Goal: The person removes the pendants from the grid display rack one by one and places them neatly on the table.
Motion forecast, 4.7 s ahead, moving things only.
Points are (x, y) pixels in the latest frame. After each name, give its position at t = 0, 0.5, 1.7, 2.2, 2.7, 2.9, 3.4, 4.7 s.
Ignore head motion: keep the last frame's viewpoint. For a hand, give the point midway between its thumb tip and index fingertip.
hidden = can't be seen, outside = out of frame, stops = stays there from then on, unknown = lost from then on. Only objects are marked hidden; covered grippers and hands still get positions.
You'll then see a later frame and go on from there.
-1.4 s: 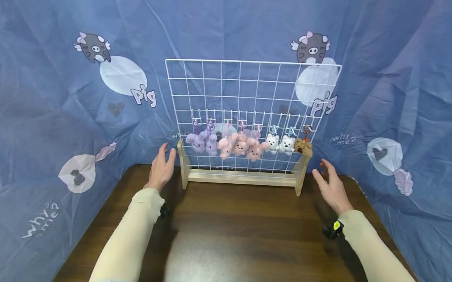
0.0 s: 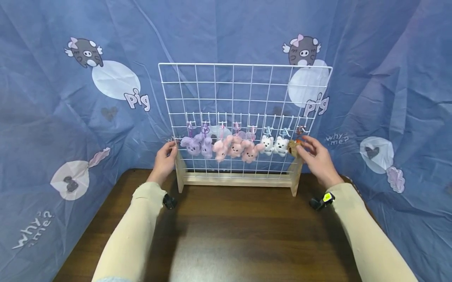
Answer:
brown plush capybara pendant: (294, 147) (294, 148) (296, 156) (297, 156) (298, 154) (299, 154) (301, 157) (286, 191)
right hand: (294, 141) (292, 139) (290, 146) (292, 146) (293, 143) (295, 143) (297, 146) (280, 179)

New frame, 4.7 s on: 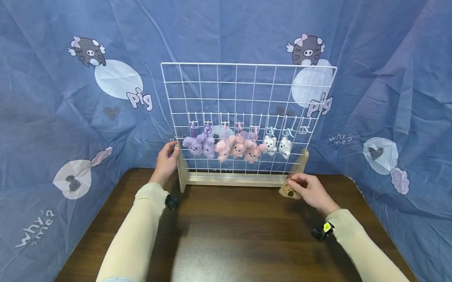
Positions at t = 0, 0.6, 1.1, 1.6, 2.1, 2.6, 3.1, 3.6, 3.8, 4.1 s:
brown plush capybara pendant: (289, 191) (285, 205) (280, 217) stops
right hand: (283, 180) (278, 194) (275, 205) (272, 205) (273, 203) (276, 198) (282, 180) (287, 163) (287, 158) (287, 151)

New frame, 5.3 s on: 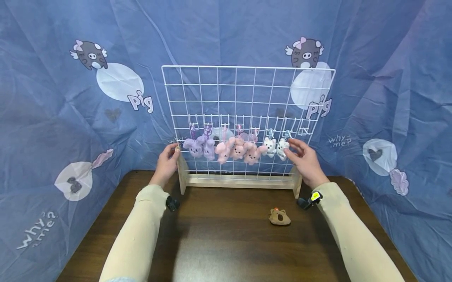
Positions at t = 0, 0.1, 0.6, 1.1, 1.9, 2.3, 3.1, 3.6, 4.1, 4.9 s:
white plush bear pendant: (282, 149) (282, 149) (282, 152) (284, 155) (286, 159) (290, 162) (290, 162) (282, 170) (274, 183) (262, 201)
right hand: (281, 144) (281, 144) (281, 142) (281, 144) (283, 145) (283, 146) (283, 146) (278, 155) (270, 167) (257, 185)

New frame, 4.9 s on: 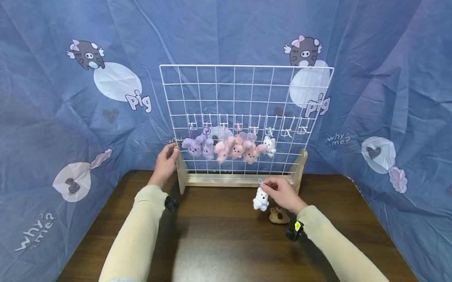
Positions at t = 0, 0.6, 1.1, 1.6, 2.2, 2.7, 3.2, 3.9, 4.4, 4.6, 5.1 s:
white plush bear pendant: (261, 200) (256, 212) (255, 215) stops
right hand: (256, 184) (251, 197) (250, 199) (249, 198) (256, 185) (267, 161) (268, 148) stops

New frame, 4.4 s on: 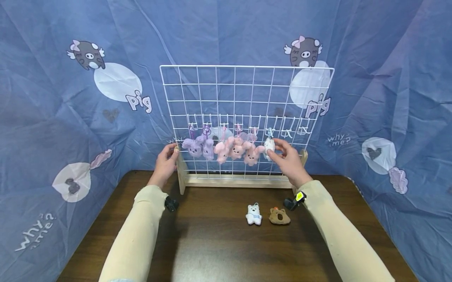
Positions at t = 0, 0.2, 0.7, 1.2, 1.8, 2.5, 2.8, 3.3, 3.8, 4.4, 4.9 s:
white plush bear pendant: (269, 147) (269, 150) (269, 153) (268, 157) (269, 159) (267, 159) (261, 162) (249, 175) (241, 186) (235, 203) (232, 213)
right hand: (266, 145) (265, 145) (266, 146) (265, 148) (265, 149) (264, 148) (259, 151) (247, 164) (240, 176) (234, 191) (232, 201)

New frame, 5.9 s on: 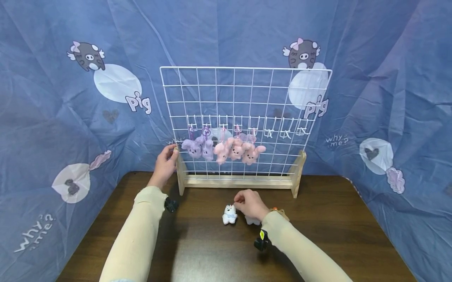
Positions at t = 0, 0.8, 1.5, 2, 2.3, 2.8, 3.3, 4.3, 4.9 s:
pink plush bunny pendant: (250, 154) (250, 154) (250, 154) (249, 155) (248, 155) (249, 158) (250, 162) (249, 170) (245, 169)
right hand: (232, 200) (249, 179) (256, 156) (253, 149) (250, 148) (248, 146) (247, 148) (246, 151) (245, 153)

